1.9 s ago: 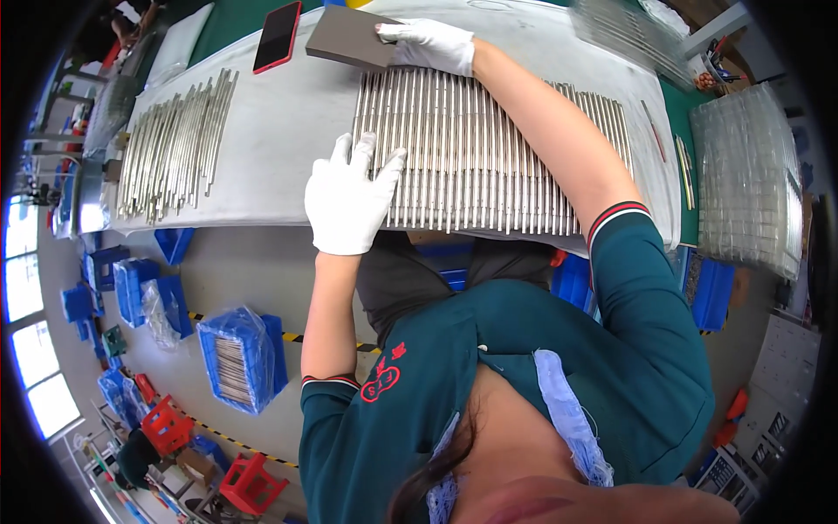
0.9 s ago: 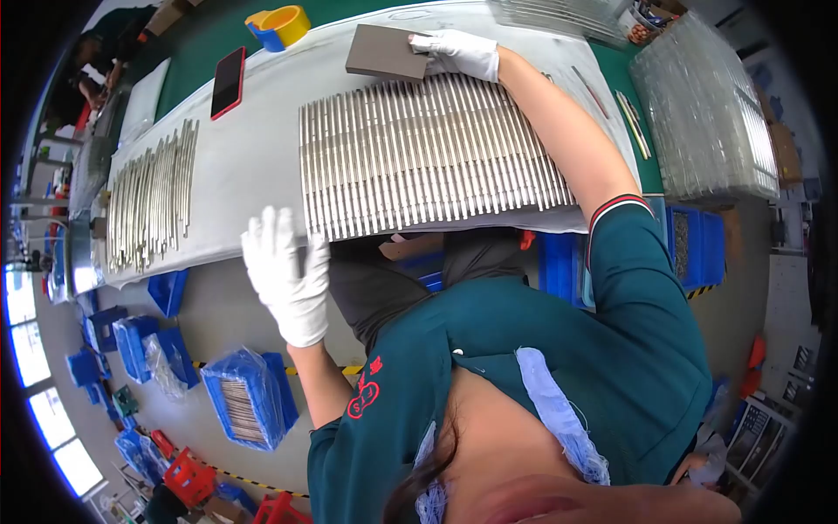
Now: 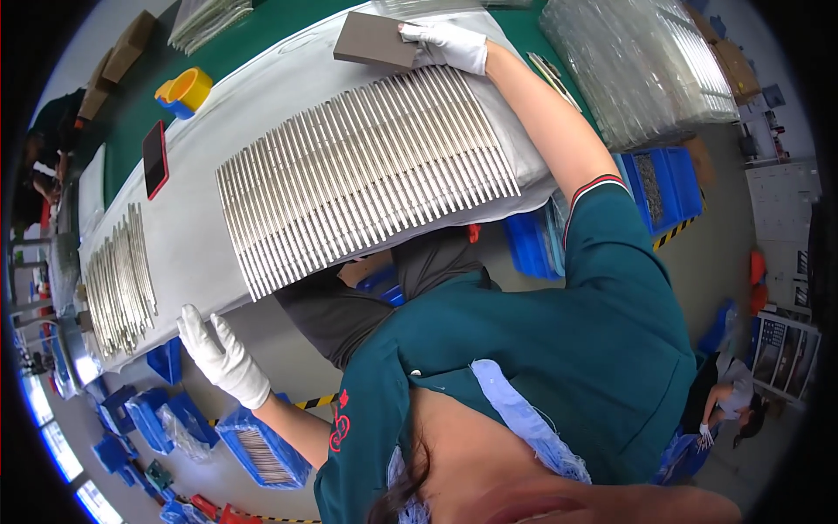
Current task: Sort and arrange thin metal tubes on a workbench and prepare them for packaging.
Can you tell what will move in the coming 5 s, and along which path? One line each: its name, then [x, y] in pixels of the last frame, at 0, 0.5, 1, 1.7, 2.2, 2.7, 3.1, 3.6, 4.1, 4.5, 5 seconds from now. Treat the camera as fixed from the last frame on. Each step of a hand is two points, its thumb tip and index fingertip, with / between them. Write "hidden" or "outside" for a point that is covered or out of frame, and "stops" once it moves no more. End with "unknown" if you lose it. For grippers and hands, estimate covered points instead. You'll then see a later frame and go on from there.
gray rectangular block: [375, 41] [421, 13] outside [457, 2] outside stops
right hand: [395, 28]/[383, 36] outside [461, 4]/outside [466, 12]/[477, 3] [470, 6]/outside stops

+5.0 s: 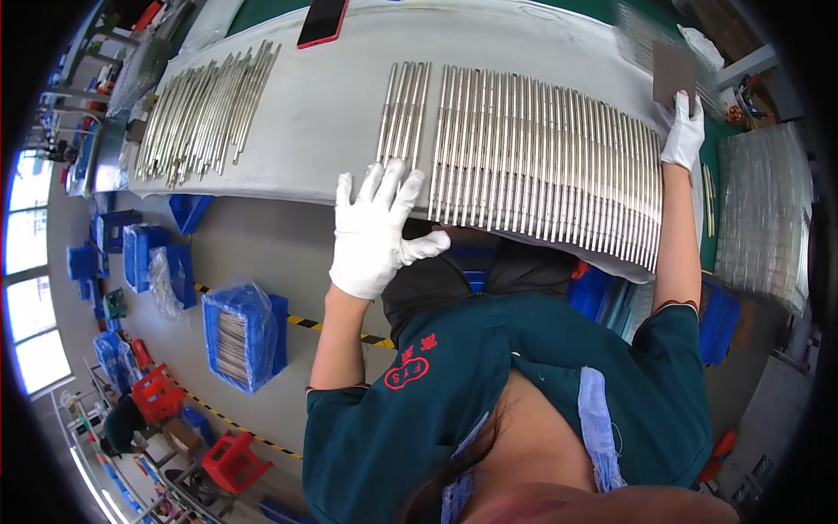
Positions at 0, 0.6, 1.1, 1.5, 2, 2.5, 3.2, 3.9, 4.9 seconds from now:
gray rectangular block: [674, 76] [671, 73] [669, 73] [666, 73] [664, 71] [664, 70] [663, 70] [633, 71] [525, 112]
bunch of thin metal tubes: [399, 132] [351, 133] stops
bunch of thin metal tubes: [449, 141] [446, 140] [424, 136] [445, 139] [383, 135] stops
bunch of thin metal tubes: hidden hidden [477, 145] [477, 145] [476, 142] [453, 138] [469, 140] [420, 137] [420, 137]
left hand: [445, 242]/[411, 169] [494, 258]/[475, 175] [461, 242]/[428, 169] [487, 257]/[464, 177] [497, 252]/[476, 174] [475, 249]/[455, 171] [505, 264]/[491, 182] [485, 221]/[502, 169] [506, 207]/[510, 164]
right hand: [678, 88]/[683, 88] [675, 86]/[680, 87] [674, 86]/[681, 87] [673, 85]/[677, 84] [671, 84]/[677, 84] [671, 84]/[676, 84] [668, 82]/[676, 82] [647, 86]/[660, 63] [556, 128]/[527, 87]

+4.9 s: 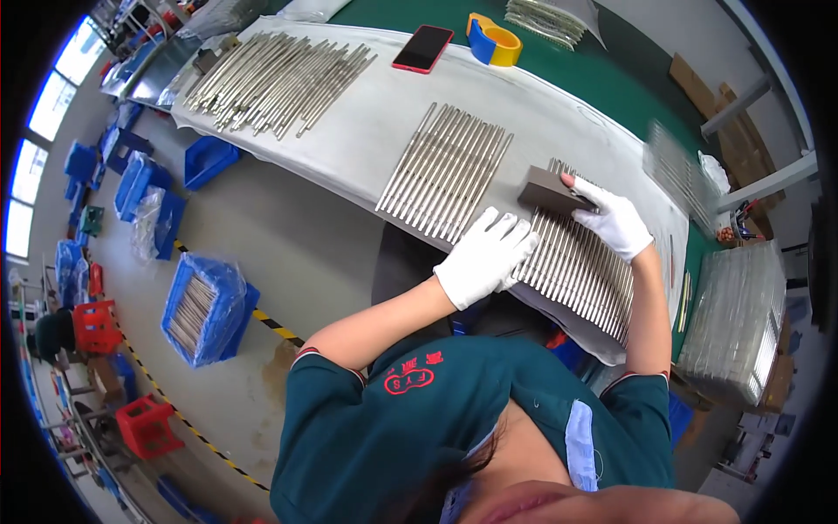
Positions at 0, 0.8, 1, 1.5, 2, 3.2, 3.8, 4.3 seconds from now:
gray rectangular block: [555, 194] [695, 194] [693, 192] [689, 191] [646, 183] [649, 181] stops
left hand: [514, 268]/[531, 233] [458, 184]/[456, 134] [420, 119]/[414, 91] [333, 81]/[345, 80] [340, 79]/[355, 82] [331, 75]/[358, 81] stops
right hand: [576, 214]/[564, 175] [688, 206]/[709, 206] [687, 205]/[709, 203] [680, 207]/[707, 203] [647, 203]/[665, 177] [648, 202]/[667, 179] stops

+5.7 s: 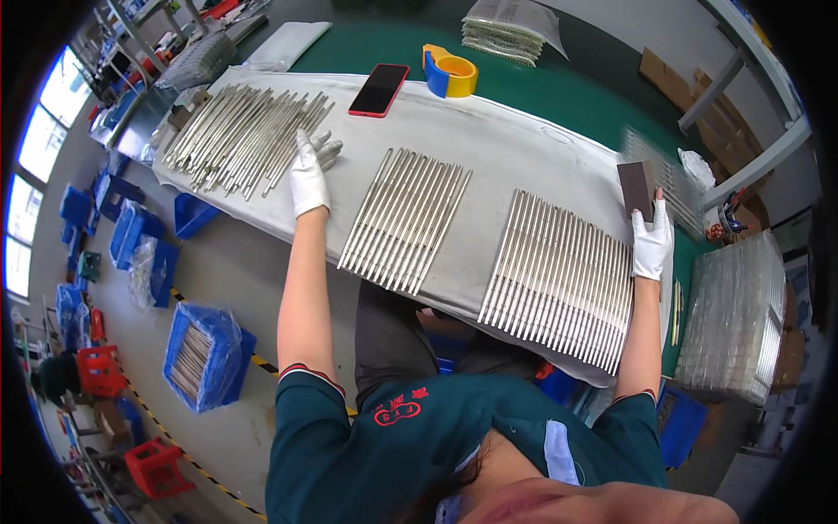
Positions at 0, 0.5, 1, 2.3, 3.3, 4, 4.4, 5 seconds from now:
gray rectangular block: [636, 189] [637, 188] [635, 189] [635, 189] [635, 190] [660, 192] [679, 201] [676, 198]
right hand: [636, 211]/[656, 186] [635, 211]/[656, 187] [634, 212]/[656, 187] [634, 212]/[656, 187] [633, 212]/[656, 187] [651, 207]/[680, 197] [671, 211]/[695, 212] [668, 212]/[692, 212]

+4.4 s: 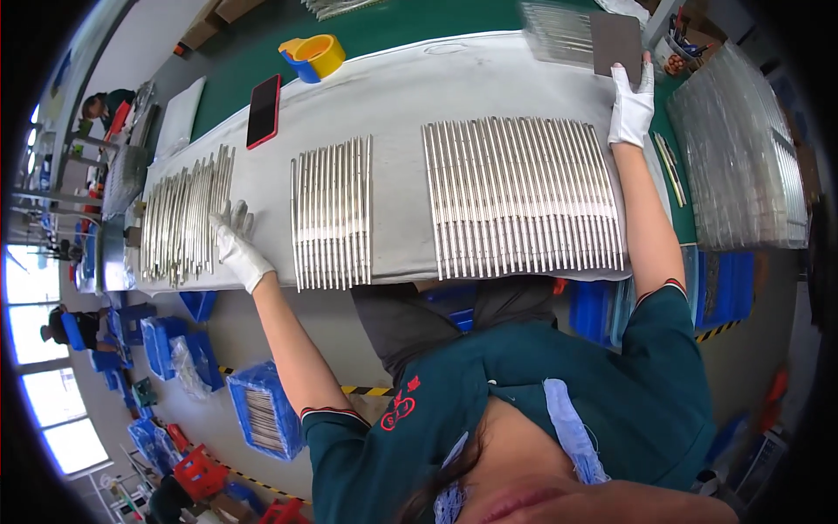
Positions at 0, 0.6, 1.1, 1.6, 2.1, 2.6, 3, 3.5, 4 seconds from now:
gray rectangular block: [617, 46] [613, 44] [606, 54] [608, 62] [607, 57] [609, 56] [608, 47] [607, 43] [604, 62]
bunch of thin metal tubes: [445, 199] [444, 195] [438, 194] [442, 196] [439, 196] [416, 198] [438, 198] [386, 208] [386, 208]
left hand: [208, 218]/[220, 202] [470, 286]/[447, 217] [491, 307]/[479, 237] [441, 284]/[393, 227] [501, 302]/[476, 232] [463, 295]/[424, 233] [501, 302]/[474, 228] [499, 301]/[474, 227] [497, 306]/[482, 237]

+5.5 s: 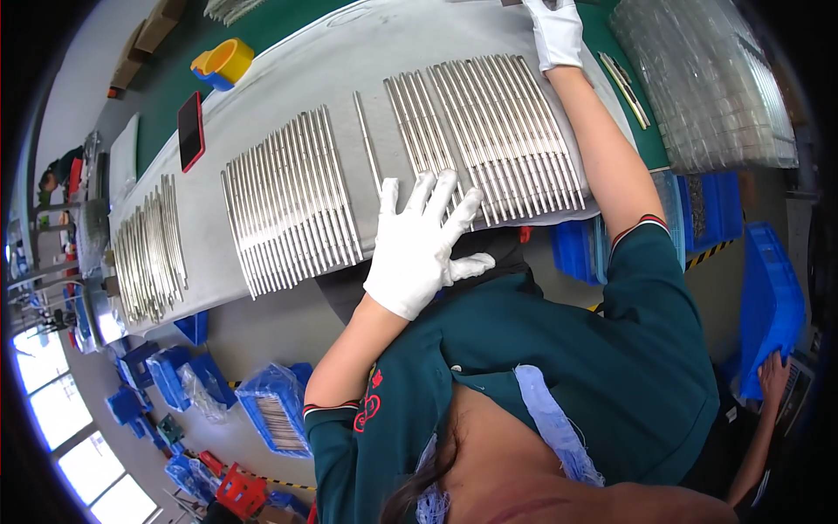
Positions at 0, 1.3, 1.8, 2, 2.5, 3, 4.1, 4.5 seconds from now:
bunch of thin metal tubes: [424, 139] [379, 153] [370, 173] stops
bunch of thin metal tubes: [477, 139] [477, 139] [460, 130] [444, 135] [459, 131] [420, 139] [407, 161] [407, 161]
bunch of thin metal tubes: [530, 128] [530, 128] [530, 128] [530, 128] [530, 128] [530, 128] [470, 136] [472, 141]
left hand: [489, 266]/[476, 190] [482, 259]/[468, 183] [501, 263]/[506, 188] [481, 270]/[475, 194] [511, 261]/[514, 183] [507, 264]/[510, 177] [550, 258]/[554, 176] [507, 269]/[504, 187]

